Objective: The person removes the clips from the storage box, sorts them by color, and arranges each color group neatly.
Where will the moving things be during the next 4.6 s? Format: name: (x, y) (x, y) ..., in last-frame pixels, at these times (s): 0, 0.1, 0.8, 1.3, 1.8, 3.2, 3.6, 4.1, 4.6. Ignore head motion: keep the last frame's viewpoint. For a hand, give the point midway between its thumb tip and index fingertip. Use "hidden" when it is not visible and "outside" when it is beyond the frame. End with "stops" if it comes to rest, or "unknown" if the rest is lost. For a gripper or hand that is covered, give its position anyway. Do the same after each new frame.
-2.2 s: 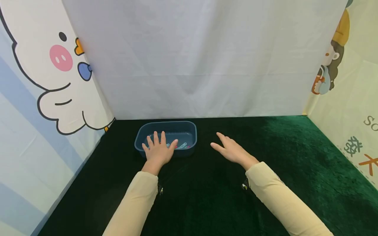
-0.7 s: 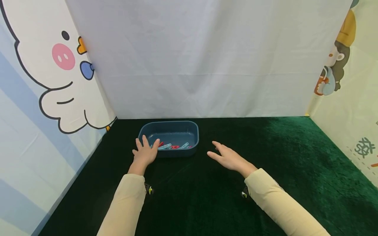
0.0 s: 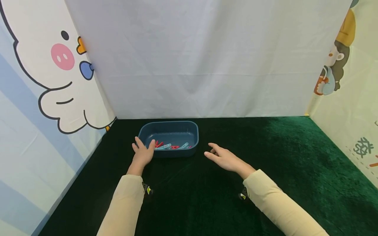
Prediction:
dark blue storage box: (168, 138) (168, 138) (168, 138) (168, 139) (168, 140) (166, 147) (166, 149) (166, 151) (165, 154)
left hand: (144, 138) (142, 138) (140, 143) (140, 144) (140, 144) (137, 151) (137, 152) (134, 156) (134, 158)
right hand: (203, 147) (203, 147) (204, 149) (204, 150) (204, 150) (199, 151) (197, 149) (193, 147) (189, 147)

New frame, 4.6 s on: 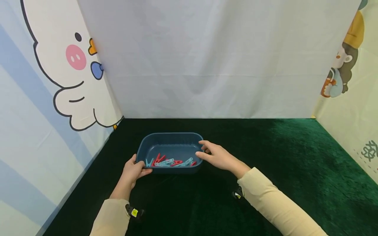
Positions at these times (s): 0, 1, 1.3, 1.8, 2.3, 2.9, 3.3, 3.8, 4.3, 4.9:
dark blue storage box: (171, 153) (168, 158) (168, 161) stops
light blue clip: (187, 162) (187, 162) (187, 162) (187, 162) (187, 162) (187, 162) (187, 162) (177, 171) (179, 170) (179, 159)
left hand: (141, 156) (137, 162) (136, 164) (136, 165) (136, 164) (139, 165) (139, 164) stops
right hand: (194, 146) (186, 148) (183, 149) (179, 153) (179, 156) (178, 164) (177, 169) (177, 171) (178, 171) (178, 163)

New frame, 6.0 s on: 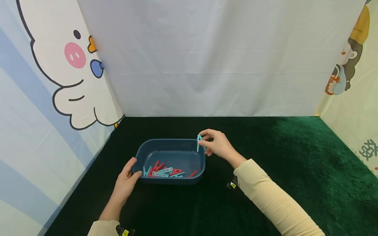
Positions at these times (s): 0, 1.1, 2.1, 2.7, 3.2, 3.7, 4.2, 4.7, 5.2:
light blue clip: (200, 142) (216, 144) (216, 152) (216, 154) stops
right hand: (196, 138) (211, 139) (211, 147) (211, 149) (211, 149) (213, 144) (207, 136) (189, 141) (178, 156)

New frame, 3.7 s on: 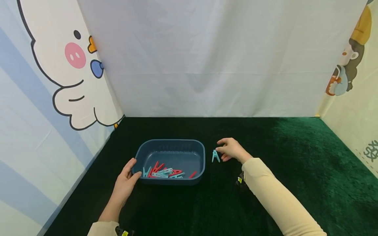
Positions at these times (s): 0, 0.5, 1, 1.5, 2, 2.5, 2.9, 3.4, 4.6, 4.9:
light blue clip: hidden hidden hidden hidden (173, 176) (173, 176) (173, 176) (172, 175) (173, 168) (175, 162)
right hand: (213, 145) (207, 136) (189, 141) (177, 156) (175, 168) (175, 171) (174, 173) (173, 173) (175, 162) (177, 157)

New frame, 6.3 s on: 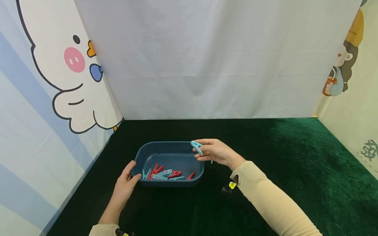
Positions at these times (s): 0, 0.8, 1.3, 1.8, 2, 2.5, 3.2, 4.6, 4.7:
light blue clip: (197, 147) (211, 145) (218, 143) (224, 144) (226, 145) (225, 149) (225, 153) (224, 156) (225, 156)
right hand: (194, 143) (205, 141) (212, 140) (219, 141) (221, 142) (221, 146) stops

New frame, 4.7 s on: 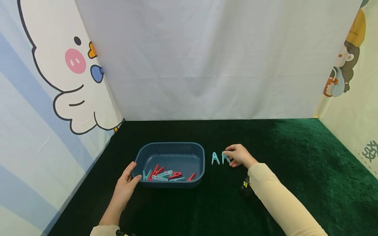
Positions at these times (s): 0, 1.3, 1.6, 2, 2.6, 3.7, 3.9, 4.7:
right hand: (221, 149) (200, 140) (192, 141) (183, 146) (169, 158) (162, 172) (161, 174) (166, 170)

